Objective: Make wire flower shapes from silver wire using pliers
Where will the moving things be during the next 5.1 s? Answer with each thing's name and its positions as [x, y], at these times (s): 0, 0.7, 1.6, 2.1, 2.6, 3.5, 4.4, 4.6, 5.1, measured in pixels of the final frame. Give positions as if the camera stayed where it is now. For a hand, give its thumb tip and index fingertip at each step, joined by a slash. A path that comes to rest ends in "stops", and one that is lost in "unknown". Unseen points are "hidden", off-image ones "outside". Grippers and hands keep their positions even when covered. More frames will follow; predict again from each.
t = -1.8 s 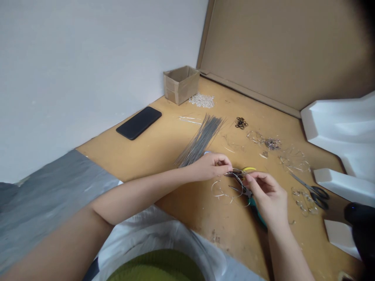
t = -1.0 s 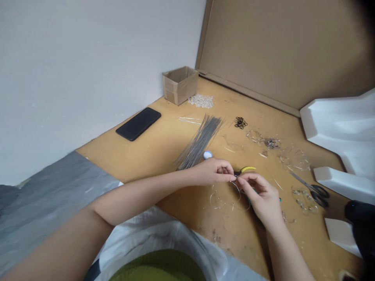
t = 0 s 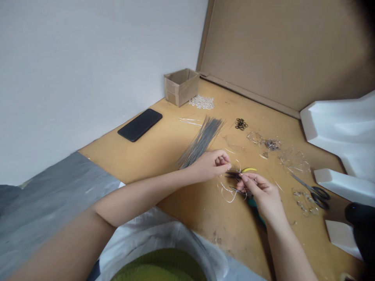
silver wire flower with ring center: [231, 182] [228, 184] [216, 202] stops
green-handled long-nose pliers: [251, 201] [251, 201] [251, 201] [251, 201] [251, 201] [251, 201] [276, 188] [258, 183] [248, 182]
short thin silver wire piece: hidden hidden hidden hidden [214, 124] [228, 157] [232, 154] [238, 145] [245, 151]
left hand: [231, 167]/[228, 164] [234, 170]/[230, 171] [229, 191]/[225, 191] [229, 189]/[225, 189] [229, 187]/[226, 187] [230, 155]/[226, 156] [231, 150]/[225, 153] [234, 138]/[226, 143] [240, 149]/[235, 152]
right hand: [242, 177]/[240, 177] [239, 179]/[236, 179] [200, 121]/[201, 116] unknown

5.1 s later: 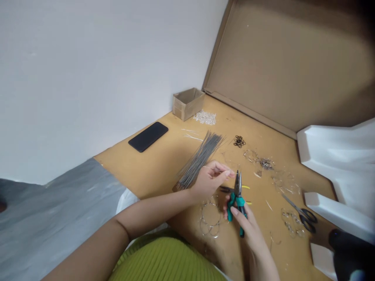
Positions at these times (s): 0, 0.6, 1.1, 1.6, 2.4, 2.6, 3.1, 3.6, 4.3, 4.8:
green-handled long-nose pliers: [237, 201] [236, 198] [239, 187] [237, 177] [264, 197] [250, 198] [242, 200] [237, 202] stops
short thin silver wire piece: [235, 174] [232, 174] [226, 169] [220, 161] [241, 199] [241, 199] [232, 191] [235, 193] [227, 184] [227, 181]
left hand: [230, 172]/[227, 173] [229, 173]/[226, 173] [225, 166]/[221, 168] [218, 157]/[214, 159] [236, 197]/[237, 200] [237, 194]/[239, 199] [229, 194]/[229, 193] [232, 194]/[238, 179] [223, 180]/[220, 185] [224, 179]/[221, 183]
right hand: [231, 207]/[226, 200] [229, 203]/[229, 200] [239, 192]/[247, 186] [239, 183]/[246, 169] [252, 202]/[252, 195] [243, 203]/[248, 194] [243, 206]/[246, 192] [241, 197]/[235, 193] [234, 190]/[232, 188] [241, 190]/[235, 186]

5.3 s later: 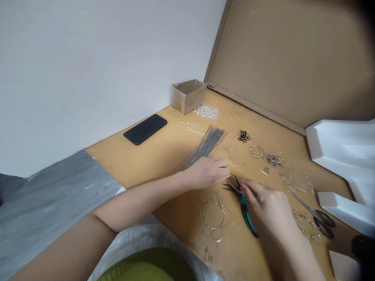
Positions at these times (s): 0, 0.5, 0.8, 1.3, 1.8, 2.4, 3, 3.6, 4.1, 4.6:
left hand: [228, 176]/[221, 176] [232, 183]/[229, 187] [234, 181]/[232, 184] [228, 163]/[231, 172] [229, 184]/[223, 184] [232, 181]/[232, 185] [237, 185]/[232, 182] [239, 182]/[233, 181] [237, 183]/[234, 180] [235, 177]/[232, 178]
right hand: [246, 187]/[240, 183] [253, 192]/[241, 183] [246, 187]/[243, 183] [246, 185]/[243, 182] [238, 186]/[236, 187] [234, 186]/[232, 187] [238, 187]/[235, 184] [240, 186]/[238, 183] [240, 186]/[238, 181] [234, 188]/[236, 177]

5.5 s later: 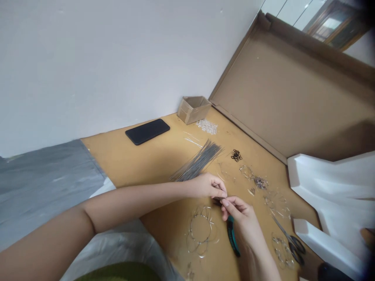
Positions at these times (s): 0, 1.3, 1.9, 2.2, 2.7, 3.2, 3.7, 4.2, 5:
green-handled long-nose pliers: [230, 219] [258, 228] [256, 212] [255, 212] [255, 217] [257, 216] [254, 218] [254, 219] [239, 218]
short thin silver wire piece: [224, 198] [221, 193] [221, 198] [221, 199] [223, 200] [226, 195] [226, 198] [226, 199] [228, 205]
left hand: [227, 197]/[225, 197] [228, 189]/[220, 189] [227, 194]/[218, 192] [226, 195]/[217, 192] [222, 196]/[220, 197] [223, 191]/[220, 193] [224, 194]/[221, 197] [223, 194]/[222, 196] [229, 202]/[227, 203]
right hand: [225, 200]/[222, 206] [259, 226]/[256, 216] [261, 209]/[259, 199] [259, 208]/[258, 200] [259, 216]/[259, 216] [256, 221]/[259, 218] [256, 221]/[260, 224] [254, 222]/[260, 223] [234, 212]/[236, 207]

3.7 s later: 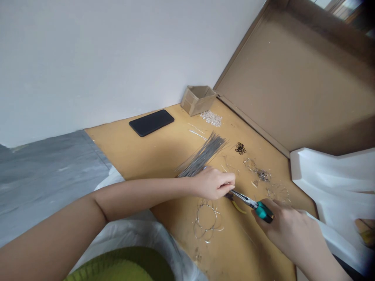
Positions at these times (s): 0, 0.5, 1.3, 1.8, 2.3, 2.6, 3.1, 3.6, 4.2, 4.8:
silver wire flower with ring center: [206, 218] [206, 218] [206, 218] [206, 218] [206, 218] [206, 218] [214, 214] [223, 210] [219, 204] [225, 202]
green-handled long-nose pliers: [260, 209] [260, 210] [245, 209] [248, 214] stops
short thin silver wire piece: [233, 190] [233, 191] [236, 197] [230, 191] [230, 193] [236, 195] [232, 204] [229, 200] [236, 197] [239, 195]
left hand: [232, 187]/[229, 189] [232, 186]/[229, 188] [237, 194]/[234, 195] [232, 195]/[224, 195] [233, 201]/[227, 195] [222, 202]/[219, 195] [221, 197]/[217, 197] [228, 191]/[223, 193] [229, 194]/[240, 185] [226, 197]/[232, 198]
right hand: [261, 212]/[266, 215] [260, 212]/[265, 214] [239, 202]/[241, 198] [232, 191]/[230, 181] [230, 194]/[225, 190] [243, 197]/[238, 198] [237, 206]/[233, 209] [236, 204]/[230, 204] [242, 199]/[237, 200] [246, 197]/[240, 198]

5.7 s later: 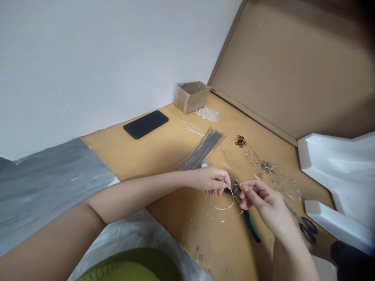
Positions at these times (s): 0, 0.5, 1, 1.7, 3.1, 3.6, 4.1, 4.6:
short thin silver wire piece: [238, 185] [239, 187] [236, 189] [239, 186] [231, 182] [235, 181] [240, 181] [237, 183]
right hand: [243, 184]/[240, 190] [243, 187]/[242, 191] [239, 193]/[240, 195] [242, 188]/[244, 191] [233, 184]/[232, 185] [238, 183]/[240, 186] [243, 181]/[244, 187] [250, 200]/[250, 194]

